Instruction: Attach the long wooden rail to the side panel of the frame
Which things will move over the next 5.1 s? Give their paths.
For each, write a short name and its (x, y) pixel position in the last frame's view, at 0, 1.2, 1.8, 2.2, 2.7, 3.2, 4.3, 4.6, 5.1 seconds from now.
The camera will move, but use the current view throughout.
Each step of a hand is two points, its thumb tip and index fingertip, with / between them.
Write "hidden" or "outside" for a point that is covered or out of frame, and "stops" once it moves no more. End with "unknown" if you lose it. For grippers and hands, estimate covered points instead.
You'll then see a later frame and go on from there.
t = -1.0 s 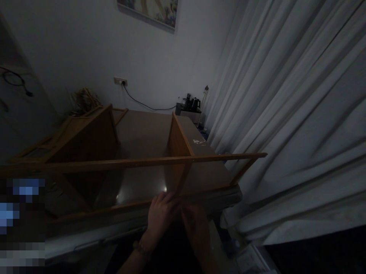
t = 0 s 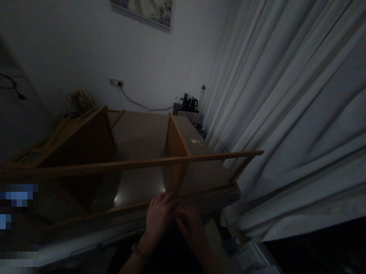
right hand: (179, 218)/(177, 213) (180, 216)/(179, 207) (176, 214)/(176, 207) (179, 211)/(175, 204) (184, 208)/(181, 202) (180, 211)/(175, 205) (185, 209)/(181, 201) (181, 214)/(179, 206) (178, 213)/(175, 208)

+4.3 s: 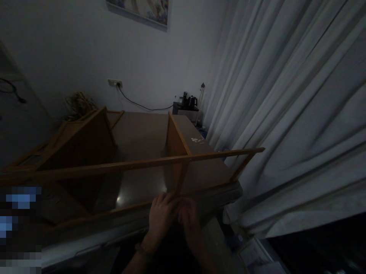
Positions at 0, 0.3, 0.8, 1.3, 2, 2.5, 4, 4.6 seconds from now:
left hand: (178, 205)/(182, 198) (177, 205)/(182, 198) (174, 204)/(182, 198) (173, 204)/(182, 197) (177, 204)/(181, 199) (176, 206)/(181, 199) (174, 203)/(174, 195) (176, 205)/(175, 195)
right hand: (187, 208)/(183, 200) (183, 213)/(181, 205) (180, 212)/(177, 207) (178, 211)/(173, 209) (183, 212)/(182, 203) (183, 209)/(179, 203) (187, 206)/(182, 205) (187, 208)/(182, 205)

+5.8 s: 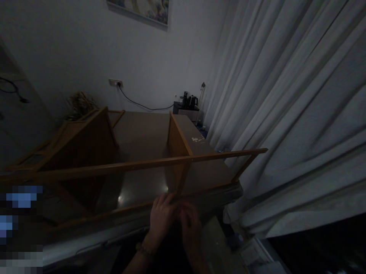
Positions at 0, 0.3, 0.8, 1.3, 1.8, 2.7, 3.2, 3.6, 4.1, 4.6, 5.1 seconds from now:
right hand: (184, 211)/(182, 205) (183, 210)/(183, 204) (180, 215)/(176, 211) (185, 210)/(179, 207) (187, 212)/(185, 206) (183, 211)/(182, 202) (179, 216)/(176, 209) (183, 210)/(178, 206) (190, 207)/(186, 204) (186, 210)/(187, 203) (184, 211)/(184, 198)

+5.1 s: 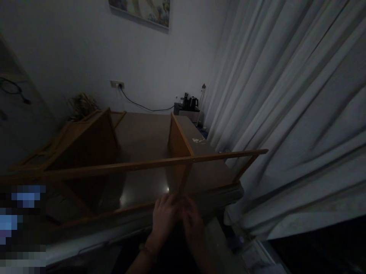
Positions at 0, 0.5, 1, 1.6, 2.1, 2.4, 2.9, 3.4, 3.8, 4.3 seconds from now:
right hand: (185, 211)/(185, 199) (181, 216)/(179, 206) (183, 210)/(177, 202) (185, 211)/(185, 205) (185, 211)/(180, 208) (184, 211)/(182, 206) (185, 209)/(182, 204) (181, 215)/(178, 209) (188, 209)/(183, 205) (186, 214)/(184, 208)

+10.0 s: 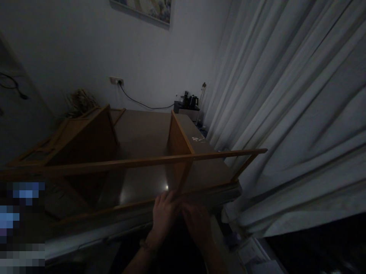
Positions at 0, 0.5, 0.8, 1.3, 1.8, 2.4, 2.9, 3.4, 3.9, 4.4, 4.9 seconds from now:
right hand: (186, 212)/(182, 206) (187, 208)/(182, 205) (187, 208)/(183, 204) (185, 211)/(180, 208) (184, 209)/(183, 203) (181, 212)/(179, 211) (190, 206)/(186, 201) (186, 212)/(184, 206) (186, 207)/(183, 206) (179, 212)/(179, 209) (189, 205)/(184, 205)

